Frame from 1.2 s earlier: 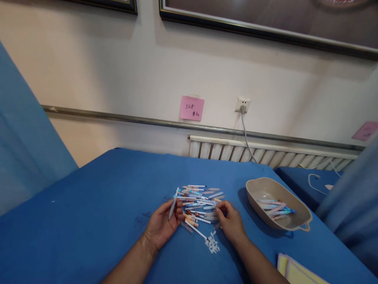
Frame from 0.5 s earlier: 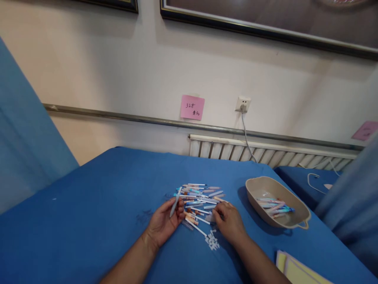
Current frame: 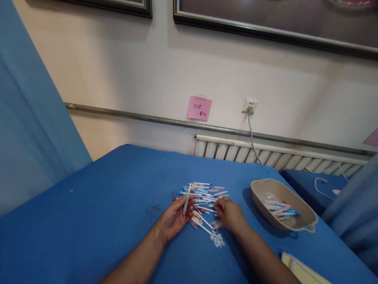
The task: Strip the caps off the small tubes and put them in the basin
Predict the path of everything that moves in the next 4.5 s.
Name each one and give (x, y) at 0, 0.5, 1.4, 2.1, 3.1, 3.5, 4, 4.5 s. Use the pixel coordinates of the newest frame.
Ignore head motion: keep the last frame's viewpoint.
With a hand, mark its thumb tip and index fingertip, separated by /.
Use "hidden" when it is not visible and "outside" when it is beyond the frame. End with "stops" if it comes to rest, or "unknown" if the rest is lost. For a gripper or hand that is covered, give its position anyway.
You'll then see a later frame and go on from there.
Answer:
pale grey-blue pen tube: (187, 201) (203, 213) (194, 212) (192, 213) (191, 208) (195, 214) (195, 212) (192, 209)
thin white tube with blue tip: hidden hidden hidden hidden (219, 212) (218, 221) (236, 216) (229, 210)
left hand: (189, 197)/(193, 197) (205, 214)/(204, 219) (200, 206)/(201, 208) (197, 206)/(197, 206) (200, 213)/(199, 210) (209, 219)/(207, 222) (208, 213)/(206, 218) (204, 209)/(204, 212)
right hand: (218, 207)/(215, 208) (209, 209)/(206, 208) (218, 207)/(216, 209) (217, 207)/(215, 206) (214, 213)/(214, 214) (212, 221)/(209, 223) (233, 201)/(220, 208) (223, 206)/(219, 210)

